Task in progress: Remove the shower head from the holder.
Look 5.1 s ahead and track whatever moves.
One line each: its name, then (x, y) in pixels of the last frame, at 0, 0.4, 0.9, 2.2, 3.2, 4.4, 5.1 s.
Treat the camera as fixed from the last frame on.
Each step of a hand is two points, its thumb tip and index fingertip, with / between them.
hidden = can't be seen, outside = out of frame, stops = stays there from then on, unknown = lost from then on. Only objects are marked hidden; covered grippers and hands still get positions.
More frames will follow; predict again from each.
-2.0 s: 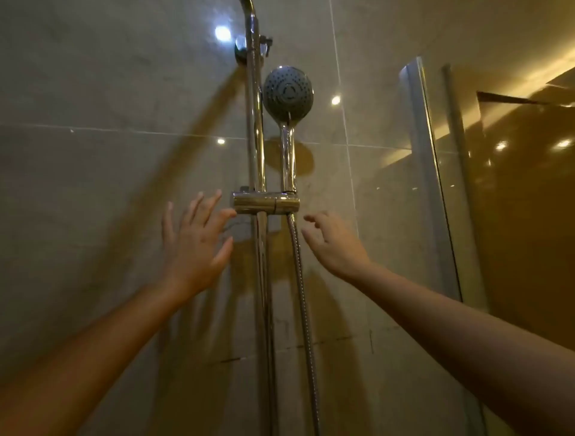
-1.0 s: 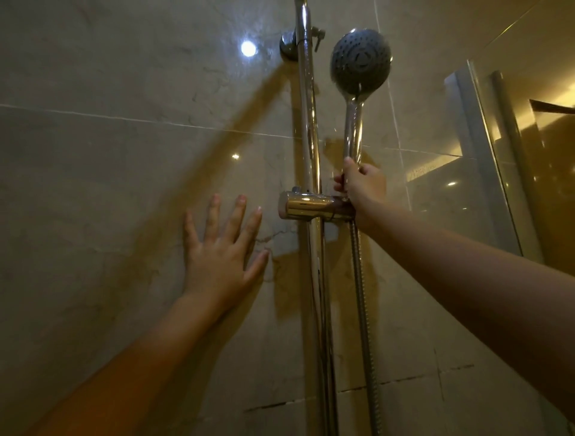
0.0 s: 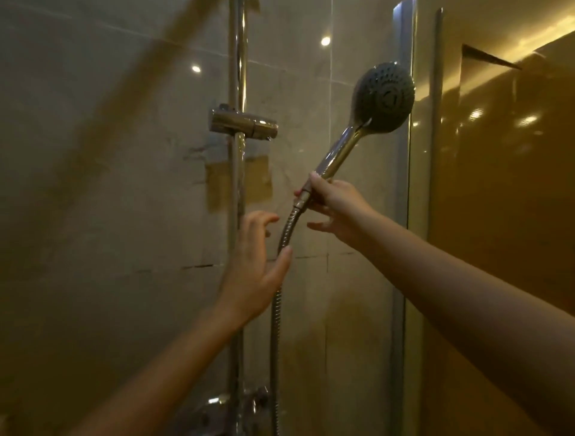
chrome handheld shower head: (359, 129) (429, 272) outside (466, 393) (526, 411) (525, 393) (519, 394)
flexible metal shower hose: (276, 360) outside outside outside outside outside outside
left hand: (294, 245)/(284, 215) (376, 342)/(384, 358) outside outside outside outside outside
right hand: (308, 176)/(301, 186) (365, 295)/(354, 306) (413, 431)/outside (403, 407)/(412, 408) outside/(453, 403) (485, 420)/(464, 402) (477, 420)/(456, 402)

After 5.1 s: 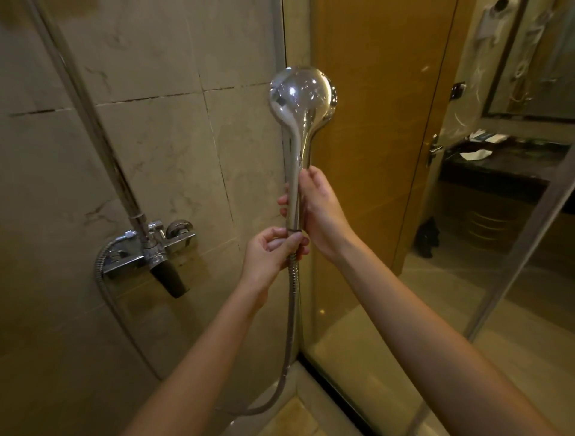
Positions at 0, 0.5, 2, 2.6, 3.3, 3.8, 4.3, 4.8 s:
chrome handheld shower head: (301, 137) (299, 131) (306, 131) (315, 130) (316, 142) (317, 143) (309, 138) (262, 166)
flexible metal shower hose: (284, 378) (290, 367) (292, 371) (294, 374) (288, 376) (294, 379) (287, 373) (259, 329)
left hand: (301, 237)/(299, 234) (305, 237)/(302, 234) (312, 238)/(310, 233) (311, 241)/(309, 237) (306, 247)/(305, 244) (314, 249)/(319, 247) (298, 242)/(300, 234) (246, 173)/(246, 164)
right hand: (295, 176)/(290, 175) (301, 177)/(295, 166) (297, 182)/(298, 170) (302, 175)/(298, 168) (304, 180)/(295, 169) (291, 171)/(296, 172) (287, 170)/(290, 171) (239, 198)/(241, 190)

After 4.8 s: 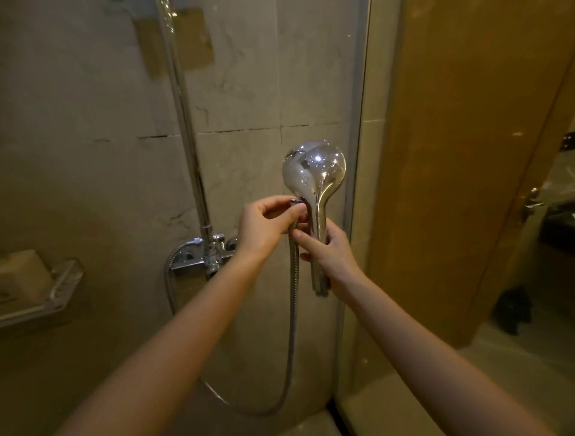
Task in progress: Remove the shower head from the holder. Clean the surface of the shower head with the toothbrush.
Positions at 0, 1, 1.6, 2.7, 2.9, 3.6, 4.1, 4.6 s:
chrome handheld shower head: (317, 202) outside outside outside (203, 41) (91, 277) (108, 346) (122, 356)
flexible metal shower hose: (290, 360) (261, 150) (238, 132) (245, 245) stops
left hand: (301, 207)/(303, 199) (140, 63)/(126, 20) (140, 63)/(128, 22) (149, 49)/(139, 27) (197, 101)/(204, 95) (106, 325)/(104, 326) (93, 374)/(99, 381) (106, 372)/(108, 382)
right hand: (291, 228)/(294, 221) outside outside (202, 6)/(210, 21) (201, 52)/(187, 65) (81, 309)/(97, 309) outside outside

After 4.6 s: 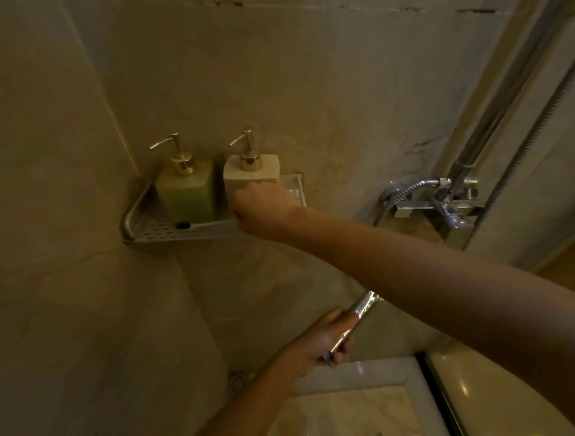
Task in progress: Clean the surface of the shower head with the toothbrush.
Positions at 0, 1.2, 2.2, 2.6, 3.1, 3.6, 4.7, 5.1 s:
chrome handheld shower head: (370, 298) outside outside outside outside outside outside outside
white toothbrush with dark bristles: (216, 223) outside outside outside outside outside outside outside
left hand: (357, 311)/(355, 320) outside outside outside outside outside outside outside
right hand: (238, 209)/(236, 208) outside outside outside outside outside outside outside

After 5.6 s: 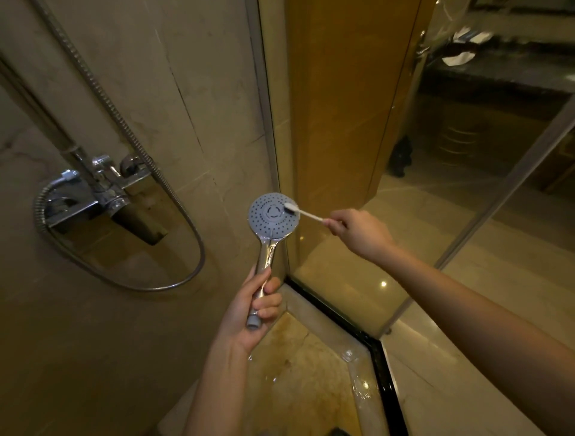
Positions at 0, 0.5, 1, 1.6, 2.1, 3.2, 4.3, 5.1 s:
white toothbrush with dark bristles: (314, 217) (314, 205) (312, 205) (305, 218) (305, 217) (307, 215) (315, 207) (302, 218)
left hand: (276, 275)/(267, 273) (281, 289)/(273, 255) (284, 285)/(278, 253) (287, 282)/(279, 253) (289, 285)/(280, 257) (298, 281)/(278, 241) (291, 271)/(277, 238) (278, 272)/(272, 259)
right hand: (319, 221)/(330, 238) (320, 209)/(328, 226) (318, 210)/(325, 229) (315, 219)/(325, 235) (313, 220)/(321, 235) (317, 219)/(325, 234) (319, 212)/(328, 228) (310, 223)/(321, 234)

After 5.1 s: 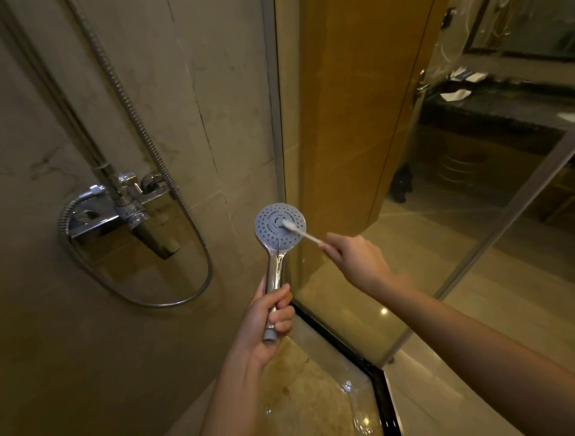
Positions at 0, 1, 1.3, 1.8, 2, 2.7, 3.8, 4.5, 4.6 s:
chrome handheld shower head: (277, 254) (257, 246) (267, 249) (265, 252) (266, 249) (266, 255) (273, 261) (263, 256) (265, 254)
white toothbrush with dark bristles: (313, 238) (296, 223) (295, 213) (297, 225) (305, 213) (298, 220) (312, 227) (304, 243) (308, 234)
left hand: (290, 289)/(284, 277) (270, 289)/(262, 257) (286, 295)/(267, 256) (282, 294)/(267, 259) (284, 295)/(268, 257) (279, 292)/(264, 256) (281, 295)/(276, 268) (270, 287)/(270, 267) (273, 287)/(282, 289)
right hand: (320, 243)/(330, 254) (303, 229)/(311, 245) (303, 217)/(309, 235) (306, 231)/(314, 245) (312, 221)/(316, 236) (303, 223)/(311, 236) (316, 233)/(322, 246) (311, 245)/(320, 256) (314, 239)/(324, 251)

